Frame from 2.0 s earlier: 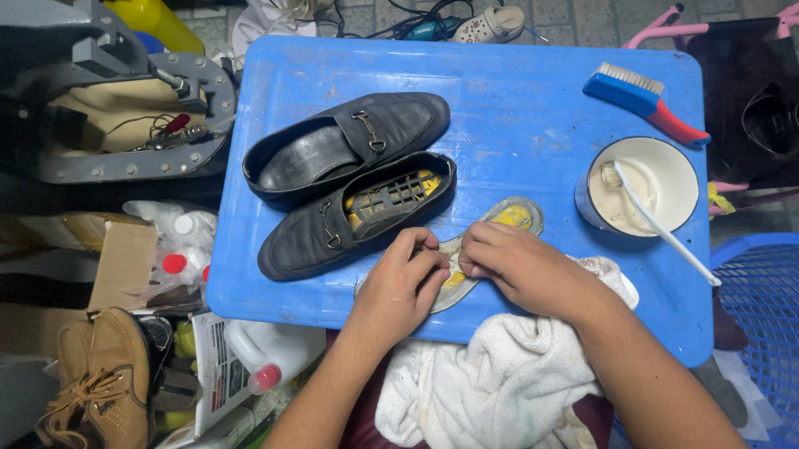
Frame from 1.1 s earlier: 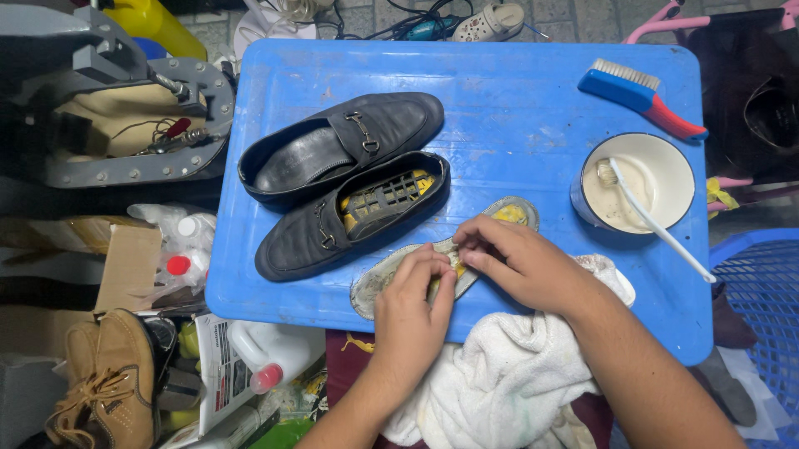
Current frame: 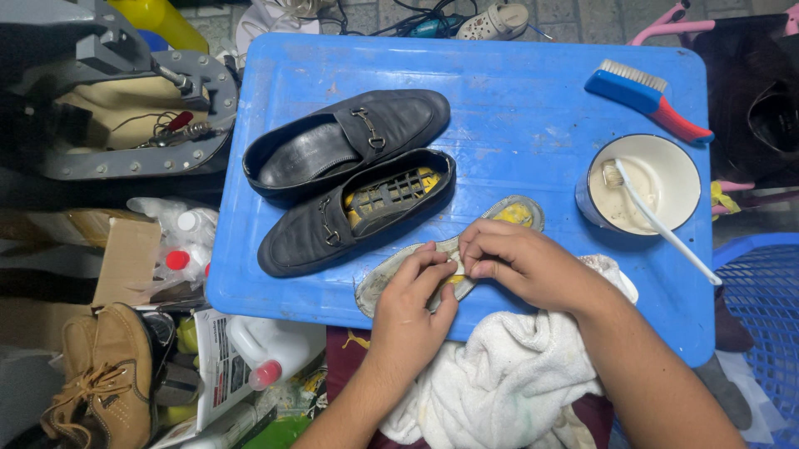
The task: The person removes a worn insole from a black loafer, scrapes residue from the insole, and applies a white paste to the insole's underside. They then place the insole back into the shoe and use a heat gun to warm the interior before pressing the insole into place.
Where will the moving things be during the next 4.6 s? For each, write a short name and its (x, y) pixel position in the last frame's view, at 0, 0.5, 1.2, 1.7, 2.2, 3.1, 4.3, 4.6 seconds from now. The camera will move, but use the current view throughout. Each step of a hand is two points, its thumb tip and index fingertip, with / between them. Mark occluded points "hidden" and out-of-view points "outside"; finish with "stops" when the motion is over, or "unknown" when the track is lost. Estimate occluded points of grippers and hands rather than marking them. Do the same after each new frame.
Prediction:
worn insole with yellow residue: (453, 262) (451, 263) (452, 262) (453, 262) (444, 269) (449, 262) (431, 272) (430, 278)
left hand: (451, 287)/(454, 268) (454, 282)/(450, 280) (451, 286)/(447, 283) (449, 298)/(453, 269) (428, 301)/(436, 278) (454, 298)/(445, 262) (293, 314)/(263, 259) (328, 237)/(296, 179)
right hand: (472, 274)/(475, 272) (468, 268)/(468, 266) (459, 291)/(455, 276) (467, 286)/(470, 279) (459, 299)/(459, 293) (523, 222)/(522, 218) (456, 306)/(442, 251) (445, 284)/(444, 239)

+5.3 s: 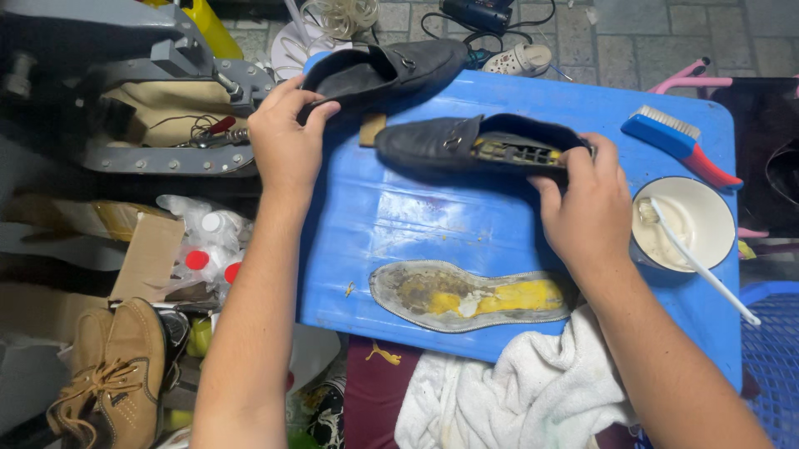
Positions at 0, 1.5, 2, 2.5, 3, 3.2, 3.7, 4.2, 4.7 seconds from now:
worn insole with yellow residue: (474, 299) (453, 267) (440, 248) stops
black loafer with exposed grid interior: (484, 148) (507, 137) stops
left hand: (332, 105)/(317, 98) (416, 302)/(423, 226) (427, 237)/(437, 215) (435, 236)/(442, 216) (435, 234)/(441, 214) (430, 235)/(436, 218) (450, 261)/(447, 232) (447, 262)/(438, 255) (444, 267)/(426, 253)
right hand: (537, 179)/(565, 161) (480, 248)/(473, 231) (457, 267)/(452, 252) (443, 268)/(448, 258) (459, 263)/(463, 258) (470, 244)/(464, 242) (470, 242)/(449, 219) (472, 258)/(443, 235) (449, 267)/(446, 258)

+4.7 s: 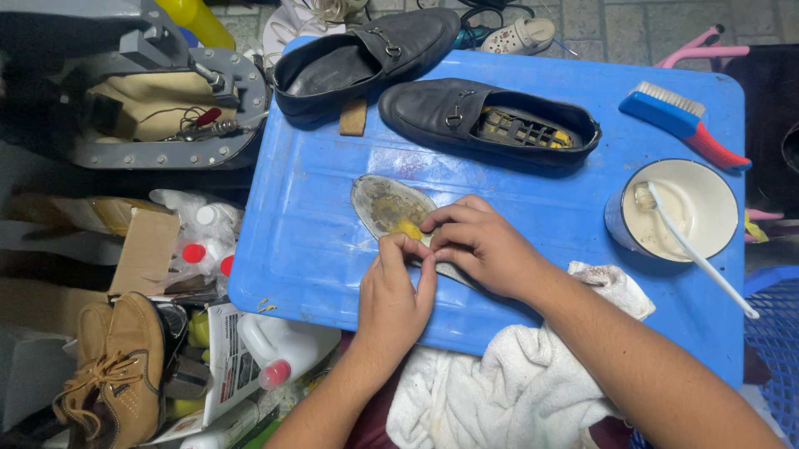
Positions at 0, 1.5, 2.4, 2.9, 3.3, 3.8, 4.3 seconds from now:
left hand: (431, 261)/(412, 247) (433, 272)/(431, 263) (435, 263)/(427, 240) (431, 263)/(430, 249) (434, 258)/(426, 249) (473, 272)/(472, 245) (416, 262)/(411, 260)
right hand: (436, 260)/(434, 251) (446, 246)/(446, 242) (449, 258)/(444, 252) (475, 213)/(470, 215) (464, 227)/(461, 221) (464, 249)/(474, 233) (470, 232)/(464, 238)

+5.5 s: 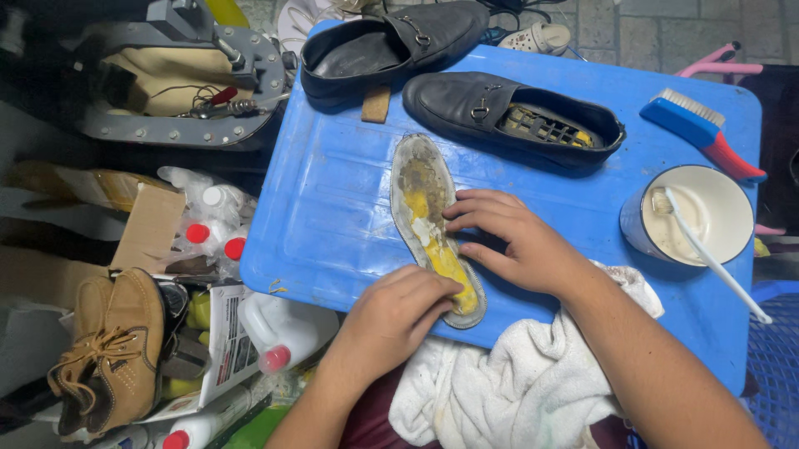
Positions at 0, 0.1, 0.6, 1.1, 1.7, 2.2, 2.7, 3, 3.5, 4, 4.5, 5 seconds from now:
worn insole with yellow residue: (434, 234) (435, 233) (438, 231) (421, 227) (405, 223) (402, 224) (405, 224) (403, 225) stops
left hand: (450, 303)/(453, 285) (460, 304)/(463, 286) (460, 305)/(468, 295) (457, 287)/(468, 241) (474, 264)/(475, 247) (478, 258)/(471, 251) (461, 250)/(454, 247) (473, 262)/(469, 252) (467, 266)/(460, 251) (470, 265)/(466, 251) (471, 262)/(462, 256) (461, 254)/(450, 249)
right hand: (464, 254)/(452, 230) (466, 253)/(454, 230) (472, 246)/(462, 227) (486, 222)/(482, 212) (497, 217)/(487, 205) (489, 260)/(492, 243) (489, 261)/(483, 242) (486, 263)/(488, 242) (487, 259)/(490, 244) stops

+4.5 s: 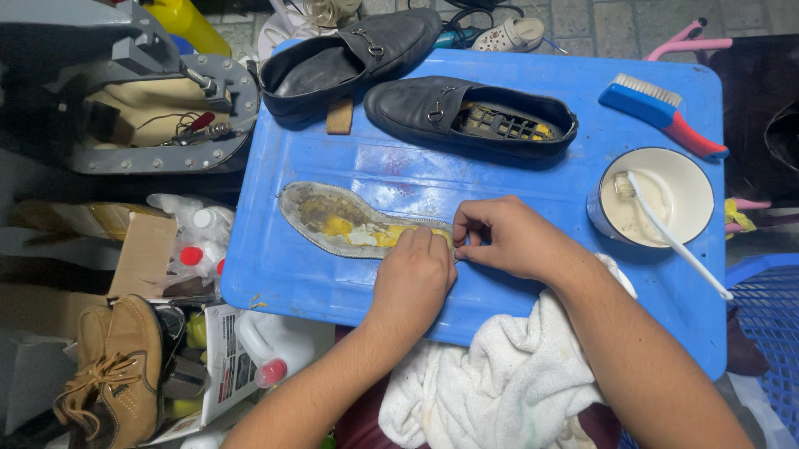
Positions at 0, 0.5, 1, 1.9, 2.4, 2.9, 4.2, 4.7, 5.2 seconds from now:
worn insole with yellow residue: (371, 229) (371, 228) (367, 227) (368, 229) (379, 238) (395, 254) stops
left hand: (448, 261)/(439, 256) (437, 254)/(426, 249) (423, 244)/(419, 245) (333, 227)/(341, 236) (382, 247)/(375, 222) (395, 265)/(391, 262) (408, 257)/(398, 245) (402, 263)/(400, 248) (409, 260)/(405, 251)
right hand: (461, 256)/(462, 240) (457, 256)/(460, 241) (450, 262)/(440, 254) (455, 222)/(460, 220) (450, 247)/(446, 214) (449, 270)/(438, 235) (413, 261)/(412, 251) (418, 255)/(421, 245) (425, 253)/(426, 246)

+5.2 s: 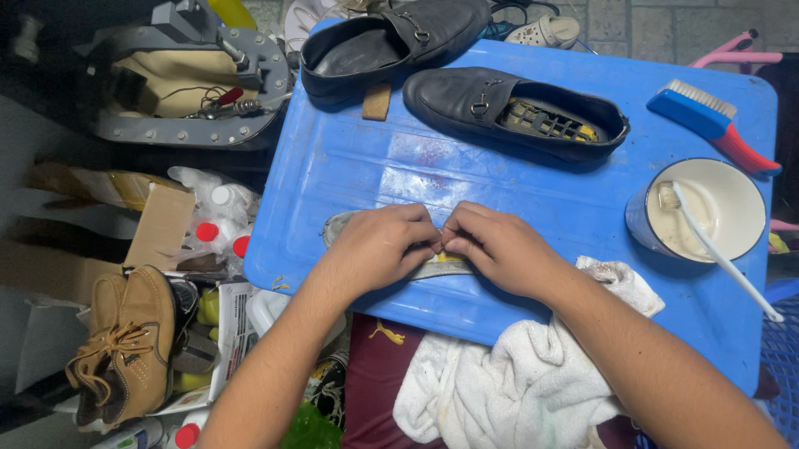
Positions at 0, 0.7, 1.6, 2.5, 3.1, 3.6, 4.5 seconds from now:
worn insole with yellow residue: (417, 246) (417, 252) (472, 198) (460, 235) (455, 230) (452, 227) (464, 196)
left hand: (433, 253)/(430, 244) (403, 225)/(405, 219) (276, 231)/(285, 250) (377, 243)/(374, 221) (479, 318)/(468, 237) (471, 322)/(439, 226) (353, 104)/(347, 88)
right hand: (450, 248)/(451, 240) (451, 258)/(451, 246) (519, 248)/(509, 205) (489, 280)/(486, 194) (494, 287)/(488, 201) (495, 279)/(494, 208) (507, 236)/(512, 193)

